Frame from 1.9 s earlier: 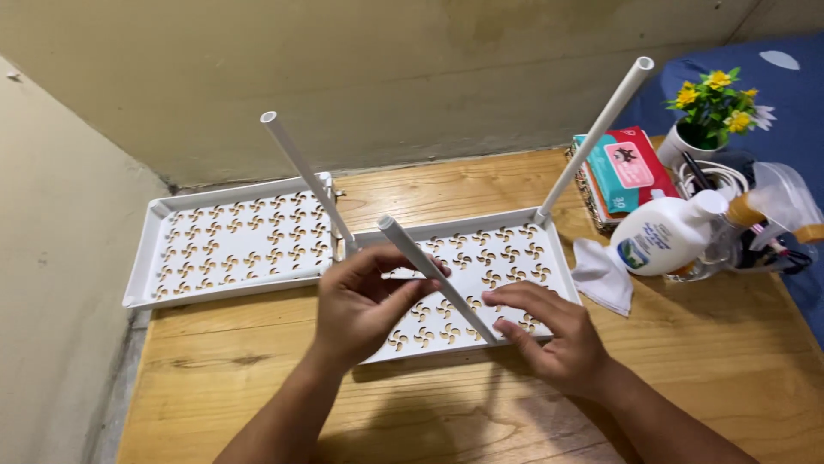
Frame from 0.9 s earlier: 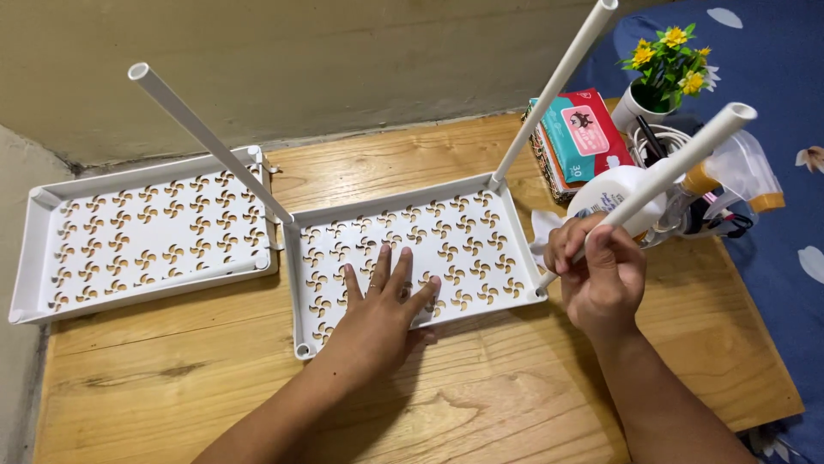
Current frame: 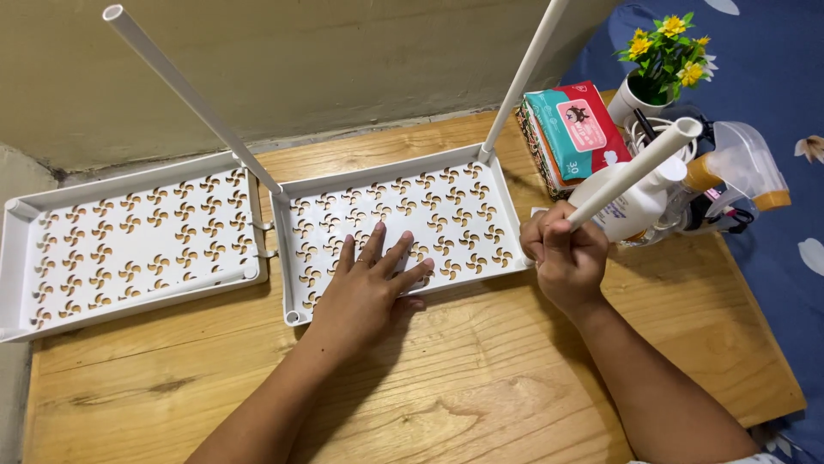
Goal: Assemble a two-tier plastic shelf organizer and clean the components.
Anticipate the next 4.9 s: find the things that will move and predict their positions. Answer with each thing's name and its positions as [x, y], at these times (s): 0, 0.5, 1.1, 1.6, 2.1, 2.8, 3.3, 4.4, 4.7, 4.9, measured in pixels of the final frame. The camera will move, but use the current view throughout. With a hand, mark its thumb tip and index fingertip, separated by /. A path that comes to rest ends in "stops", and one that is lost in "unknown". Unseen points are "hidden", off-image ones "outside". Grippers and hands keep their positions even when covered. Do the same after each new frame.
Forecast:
white plastic tube: [608, 196] [614, 209] [609, 206] [563, 226] stops
white plastic tube: [161, 293] [161, 293] [161, 293] [161, 293] [161, 293] [161, 293] [150, 297] outside [28, 277] [74, 282]
left hand: [422, 304]/[431, 262] [421, 307]/[433, 262] [419, 302]/[433, 261] [419, 306]/[419, 260] [263, 267]/[265, 254] [222, 289]/[215, 266] [226, 287]/[222, 274] [2, 259]/[15, 235] outside outside/[47, 257]
right hand: [555, 227]/[550, 244] [541, 225]/[553, 262] [533, 226]/[535, 246] [493, 277]/[511, 271] [436, 309]/[419, 273] [441, 307]/[427, 276] [442, 308]/[430, 278] [439, 304]/[429, 277] stops

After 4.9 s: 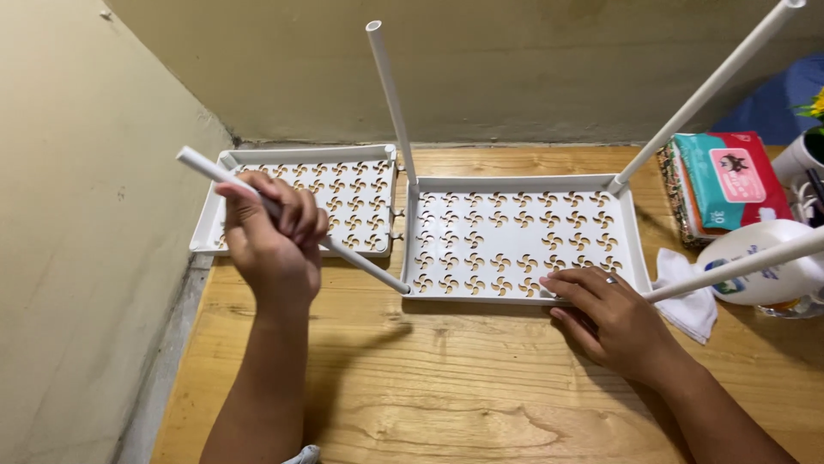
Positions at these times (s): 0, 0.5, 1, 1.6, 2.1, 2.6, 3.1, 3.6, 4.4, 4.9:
white perforated tray with hooks: [306, 200] [306, 200] [306, 200] [306, 200] [306, 200] [306, 200] [306, 200] [294, 208] [276, 183] [235, 77]
white plastic tube: [296, 223] [319, 218] [355, 228] [379, 244] [393, 273] [409, 258] [427, 233] stops
left hand: [218, 186]/[273, 200] [283, 195]/[312, 208] [338, 234]/[361, 252] [359, 247]/[377, 265] [369, 248]/[389, 262] [387, 218]/[406, 230] [392, 251]/[377, 208] [345, 276]/[346, 221] [296, 227]/[310, 202] [269, 118]/[281, 102]
right hand: [553, 317]/[546, 285] [553, 316]/[547, 283] [552, 315]/[545, 284] [552, 312]/[545, 285] [554, 308]/[549, 294] [557, 294]/[555, 281] [563, 293]/[563, 273] [562, 292]/[561, 269] [591, 301]/[589, 275] [760, 282]/[775, 266]

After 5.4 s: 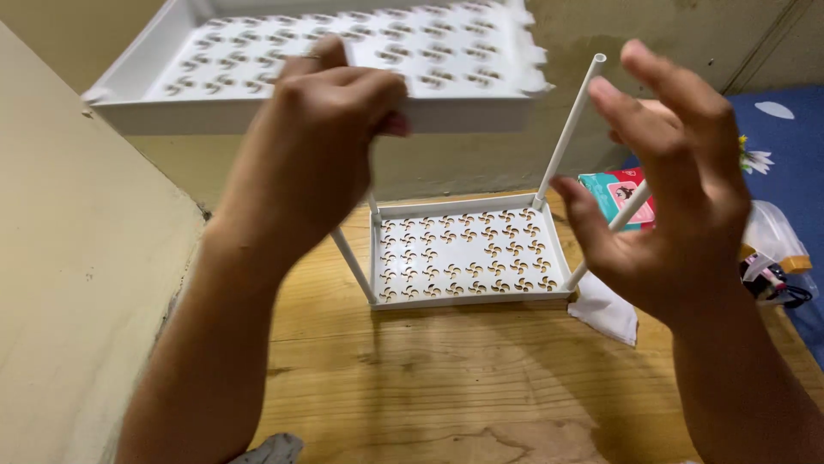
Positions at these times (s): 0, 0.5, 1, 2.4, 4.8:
white perforated tray with hooks: [328, 54] [434, 47] [443, 72] [412, 97] [419, 85]
left hand: [390, 107]/[382, 121] [524, 98]/[542, 30] [236, 113]/[227, 59] [238, 187]/[220, 144] [313, 198]/[254, 134]
right hand: [551, 175]/[593, 95] [606, 113]/[632, 71] [622, 134]/[642, 104] [585, 165]/[634, 89] [605, 156]/[654, 102]

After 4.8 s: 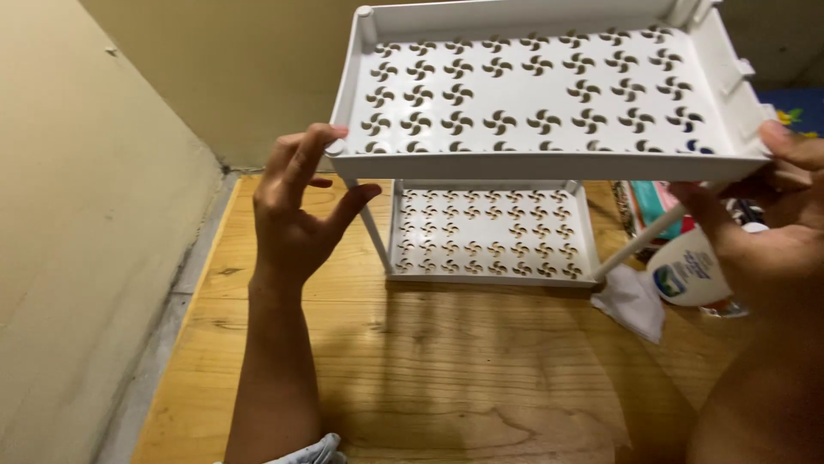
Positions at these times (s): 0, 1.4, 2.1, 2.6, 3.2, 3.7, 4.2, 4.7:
white perforated tray with hooks: [534, 93] [495, 124] [497, 121] [494, 117] [502, 128] [514, 134] [513, 126] [505, 117]
left hand: [379, 193]/[333, 123] [329, 47]/[358, 57] [321, 38]/[353, 50] [322, 32]/[356, 44] [313, 38]/[336, 58] [310, 40]/[340, 65] [311, 25]/[352, 59] [251, 91]/[308, 68]
right hand: [710, 184]/[781, 132] [674, 42]/[664, 38] [682, 62]/[653, 48] [681, 53]/[659, 28] [650, 23]/[624, 29] unknown

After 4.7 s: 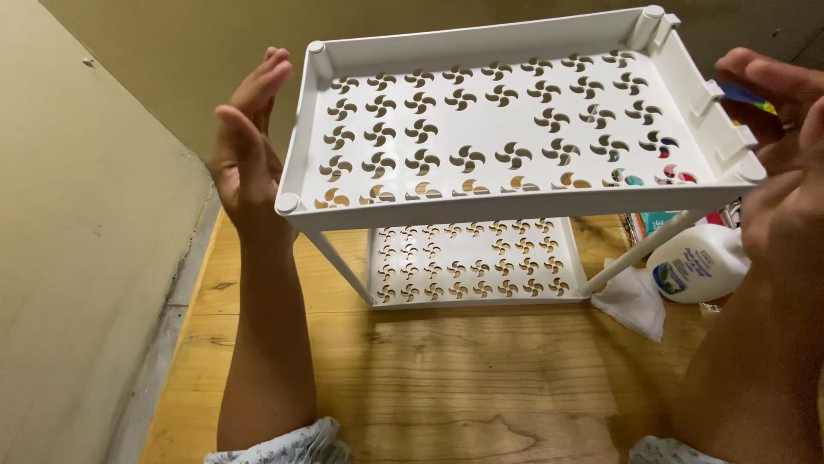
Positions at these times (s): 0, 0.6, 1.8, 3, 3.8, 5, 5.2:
white perforated tray without hooks: [471, 258] [471, 258] [467, 258] [311, 228] [287, 233] [280, 249] [280, 249]
white perforated tray with hooks: [496, 125] [522, 136] [501, 127] [228, 97] [184, 99] [374, 109] [374, 109]
white plastic tube: [650, 245] [650, 245] [649, 240] [405, 165] [378, 171] [367, 188] [367, 188]
white plastic tube: [337, 263] [337, 263] [335, 257] [132, 258] [90, 272] [248, 351] [248, 351]
white plastic tube: hidden hidden hidden [178, 210] [149, 212] [173, 223] [173, 223]
white plastic tube: hidden hidden hidden [366, 151] [341, 152] [354, 132] [354, 132]
left hand: [233, 111]/[292, 81] [264, 157]/[327, 142] [378, 285]/[372, 280] [230, 286]/[228, 270] [203, 293]/[197, 276] [446, 351]/[436, 316] [435, 338]/[429, 309]
right hand: outside/[744, 100] outside/[739, 154] [582, 281]/[583, 273] [401, 221]/[414, 227] [382, 227]/[388, 227] [589, 307]/[603, 291] [745, 297]/[771, 293]

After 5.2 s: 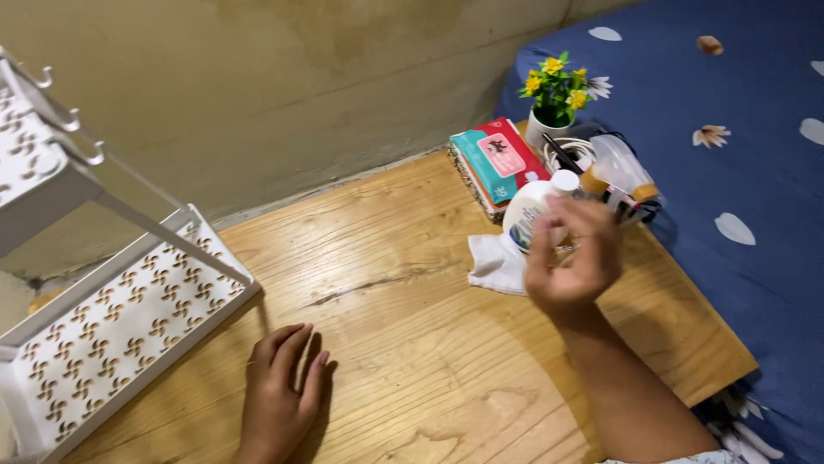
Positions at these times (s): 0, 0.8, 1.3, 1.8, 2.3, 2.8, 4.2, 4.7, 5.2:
clear spray bottle with orange collar: [595, 193] [622, 209] [498, 283] [385, 326] [344, 318] [350, 316] [361, 314] [352, 315] [353, 313]
white cloth: [497, 263] [497, 263] [497, 263] [497, 263] [487, 257] [331, 340] [338, 325] [338, 340] [339, 353]
left hand: [324, 355]/[310, 329] [320, 353]/[306, 327] [371, 351]/[366, 322] [398, 364]/[396, 323] [325, 333]/[340, 298] [304, 323]/[363, 309] [322, 320]/[360, 301] [320, 320]/[363, 306] [319, 322]/[364, 313]
right hand: [543, 216]/[553, 206] [658, 174]/[668, 159] [547, 217]/[531, 212] [408, 245]/[396, 243] [466, 266]/[468, 254] [351, 420]/[320, 381] [338, 444]/[328, 341] outside/[328, 360] outside/[324, 381]

